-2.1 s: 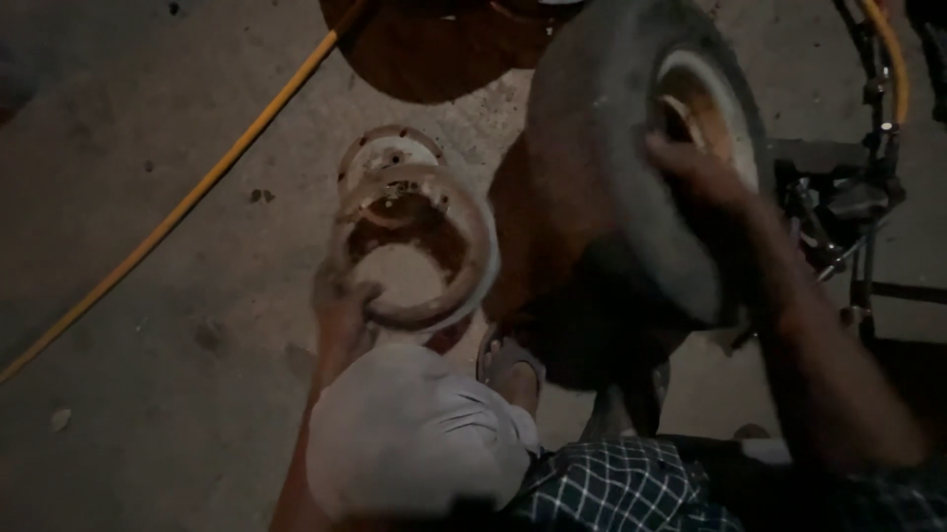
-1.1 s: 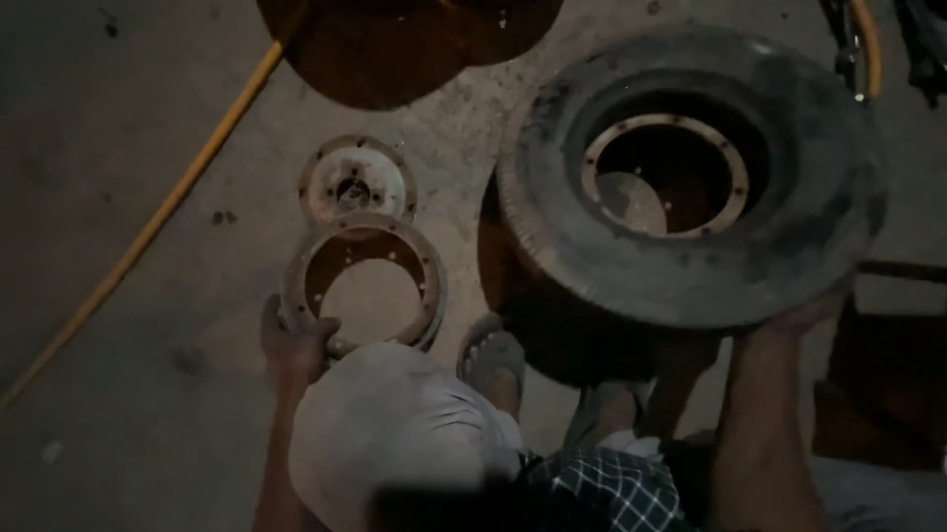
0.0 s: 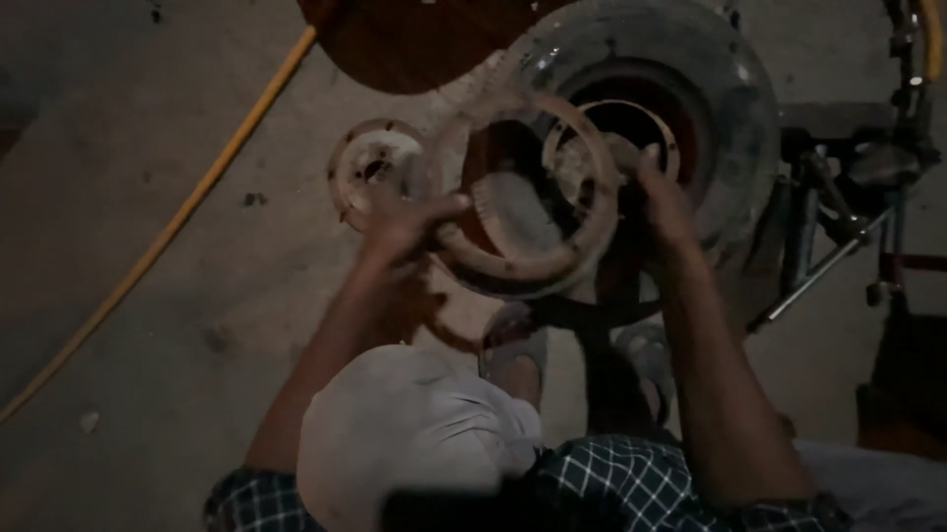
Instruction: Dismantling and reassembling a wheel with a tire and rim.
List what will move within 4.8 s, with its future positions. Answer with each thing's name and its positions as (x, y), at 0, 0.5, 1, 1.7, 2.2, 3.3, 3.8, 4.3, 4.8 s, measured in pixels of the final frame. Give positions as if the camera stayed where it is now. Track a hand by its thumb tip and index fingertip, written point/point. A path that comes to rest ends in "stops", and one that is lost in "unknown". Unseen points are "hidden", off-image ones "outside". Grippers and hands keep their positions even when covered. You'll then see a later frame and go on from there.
rusty cream rim ring: (521, 192) (610, 98) (626, 175) (633, 170) (647, 178) (786, 150) (673, 180) (663, 173) (655, 172)
left hand: (457, 193)/(418, 160) (412, 109)/(415, 74) (552, 140)/(539, 108) (528, 146)/(525, 129) (533, 169)/(529, 150) (709, 66)/(726, 46) (559, 173)/(560, 152) (551, 172)/(547, 153) (544, 175)/(546, 152)
right hand: (643, 145)/(615, 151) (813, 110)/(747, 70) (713, 170)/(714, 161) (736, 172)/(744, 157) (752, 173)/(761, 145) (864, 181)/(863, 156) (787, 178)/(795, 166) (769, 168)/(780, 147) (762, 161)/(767, 145)

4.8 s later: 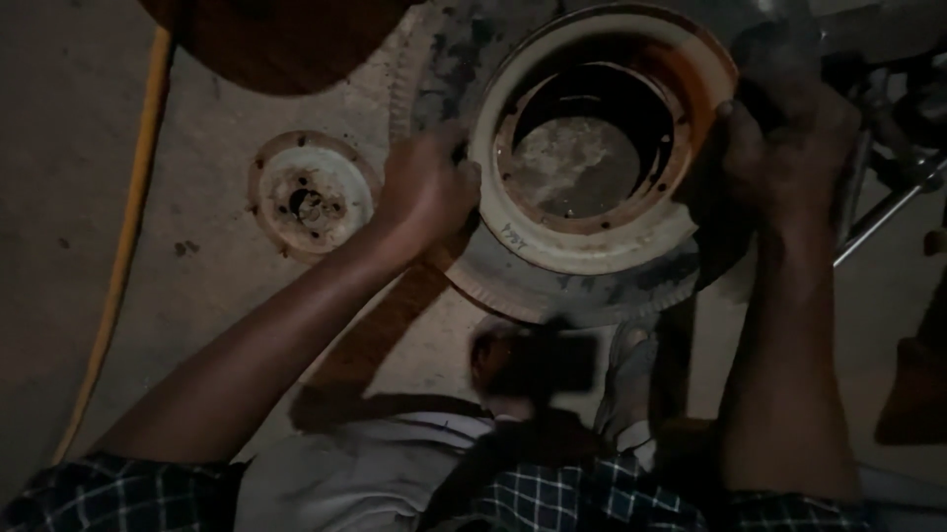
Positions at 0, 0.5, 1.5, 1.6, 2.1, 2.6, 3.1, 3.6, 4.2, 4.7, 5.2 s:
rusty cream rim ring: (604, 139) (596, 141) (572, 150) (568, 153) (563, 156) (555, 153) (554, 163) (561, 146) (563, 135) (571, 149) (572, 138)
left hand: (473, 162)/(472, 133) (470, 172)/(458, 159) (516, 157)/(493, 84) (514, 153)/(493, 81) (520, 156)/(495, 88) (484, 152)/(482, 79) (455, 154)/(370, 80) (475, 126)/(377, 56) (474, 130)/(379, 48) (476, 132)/(384, 57) (478, 128)/(387, 54)
right hand: (740, 103)/(744, 81) (718, 95)/(728, 76) (608, 176)/(595, 161) (601, 177)/(607, 170) (601, 180)/(600, 167) (588, 177)/(588, 166) (593, 218)/(602, 220) (574, 199)/(592, 197) (585, 198)/(600, 202) (598, 205)/(621, 210) (598, 203)/(610, 198)

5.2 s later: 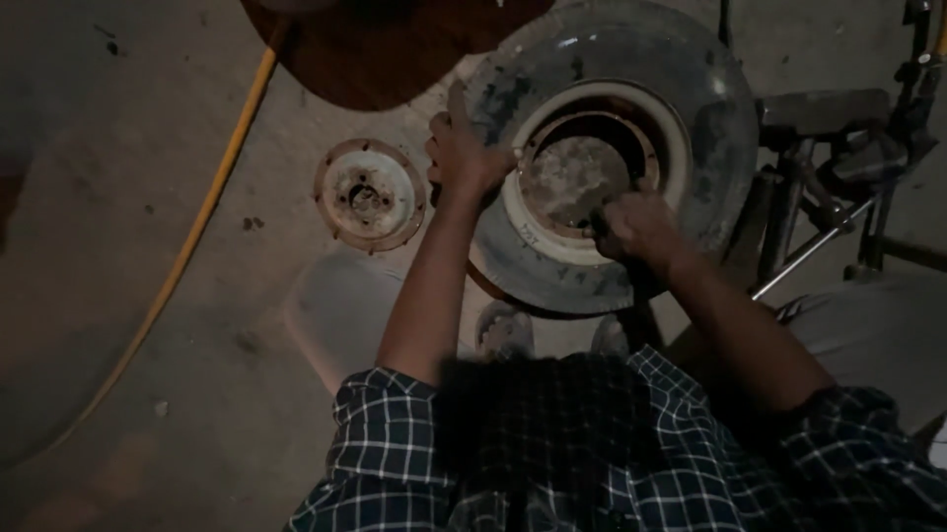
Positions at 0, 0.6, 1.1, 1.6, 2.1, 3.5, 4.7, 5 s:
rusty cream rim ring: (596, 171) (600, 173) (602, 176) (597, 184) (629, 163) stops
white studded hub disc: (368, 195) (368, 195) (368, 195) (368, 195) (353, 208) (516, 181) (507, 198) (518, 198)
left hand: (523, 154)/(454, 81) (520, 152)/(451, 75) (521, 154)/(453, 77) (425, 157)/(387, 105) (392, 237)/(375, 216) (487, 187)/(483, 178) (431, 177)/(437, 160) (436, 181)/(447, 158)
right hand: (610, 229)/(621, 226) (610, 223)/(617, 221) (585, 243)/(603, 227) (594, 245)/(603, 232) (598, 245)/(603, 233) (576, 215)/(577, 176) (566, 209)/(575, 184) (574, 208)/(584, 176)

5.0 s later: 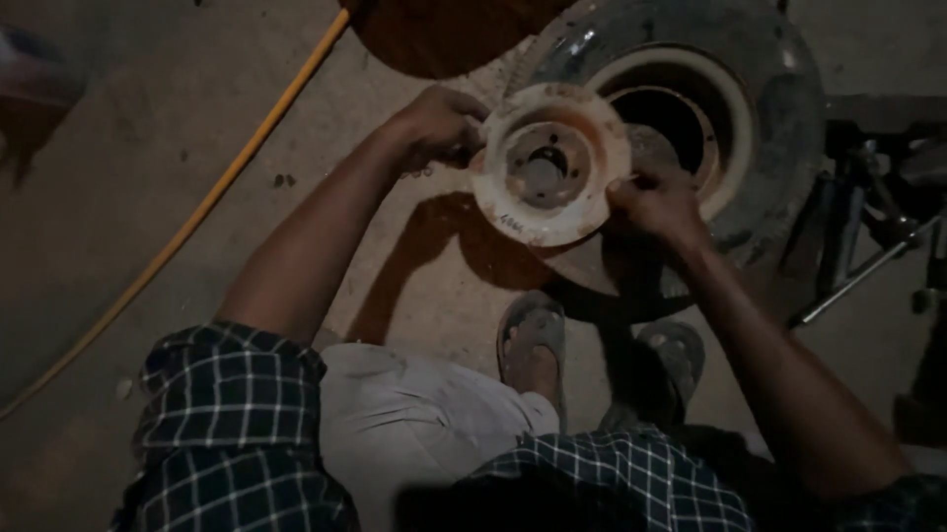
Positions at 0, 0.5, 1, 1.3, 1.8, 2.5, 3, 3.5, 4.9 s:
white studded hub disc: (550, 166) (665, 31) (685, 168) (682, 163) (664, 167) (667, 173) (916, 171) (904, 177) (927, 171)
left hand: (474, 140)/(487, 123) (554, 18)/outside (574, 93)/(597, 60) (579, 115)/(594, 52) (586, 110)/(592, 62) (589, 117)/(599, 98) (561, 178)/(556, 141) (682, 250)/(668, 197) (665, 237)/(660, 214)
right hand: (605, 182)/(618, 157) (777, 69)/(798, 36) (761, 273)/(737, 236) (749, 273)/(714, 246) (742, 269)/(735, 219) (765, 237)/(745, 182) (844, 182)/(857, 133) outside outside

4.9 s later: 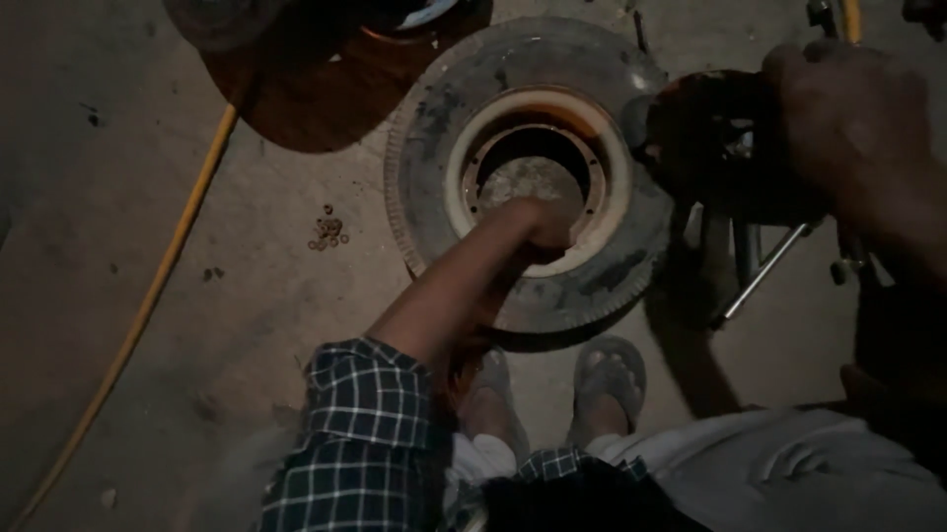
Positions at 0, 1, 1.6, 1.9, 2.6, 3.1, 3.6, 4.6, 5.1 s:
white studded hub disc: (740, 145) (747, 140) (557, 210) (529, 247) (476, 265) (473, 266) (424, 225) (548, 154) (541, 173)
left hand: (572, 240)/(565, 219) (526, 244)/(522, 232) (472, 224)/(486, 192) (454, 252)/(466, 229) (415, 300)/(421, 272) (411, 275)/(405, 253) (350, 191)/(361, 166) (467, 153)/(458, 131) (476, 182)/(465, 169)
right hand: (792, 109)/(794, 77) (798, 115)/(800, 76) (648, 221)/(639, 191) (615, 278)/(601, 244) (626, 269)/(595, 225) (527, 239)/(525, 217) (497, 269)/(471, 240) (597, 169)/(605, 109) (594, 180)/(602, 116)

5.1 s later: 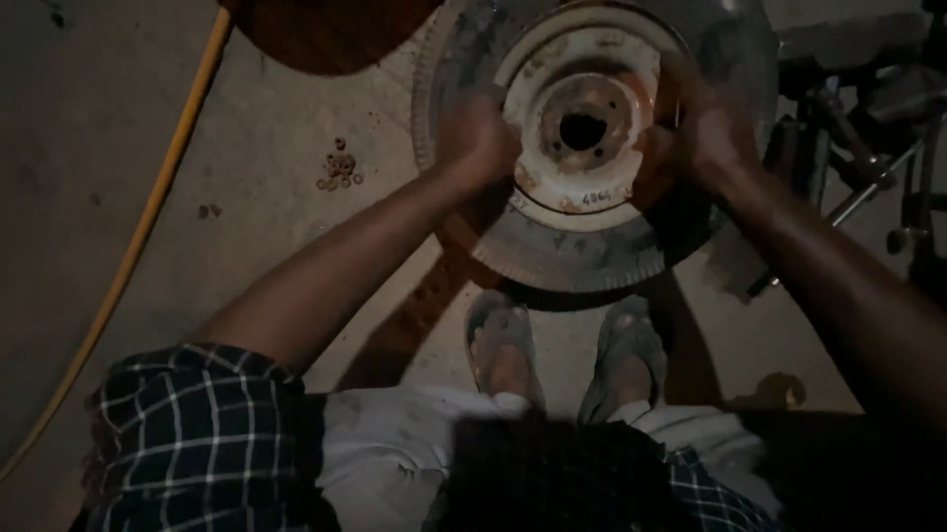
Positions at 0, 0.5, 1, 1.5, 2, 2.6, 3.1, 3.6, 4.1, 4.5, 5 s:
left hand: (513, 128)/(502, 114) (495, 105)/(487, 86) (493, 100)/(487, 0) (510, 89)/(488, 3) (491, 85)/outside (496, 96)/outside (496, 100)/outside (505, 97)/(486, 2) (503, 109)/(486, 6) (503, 97)/(487, 12) (499, 94)/(486, 20)
right hand: (644, 133)/(664, 57) (643, 123)/(644, 64) (572, 168)/(566, 139) (567, 151)/(563, 127) (580, 147)/(567, 136) (560, 159)/(562, 126) (558, 149)/(572, 108) (550, 149)/(542, 104) (550, 161)/(529, 125) (545, 153)/(525, 117) (543, 139)/(536, 104)

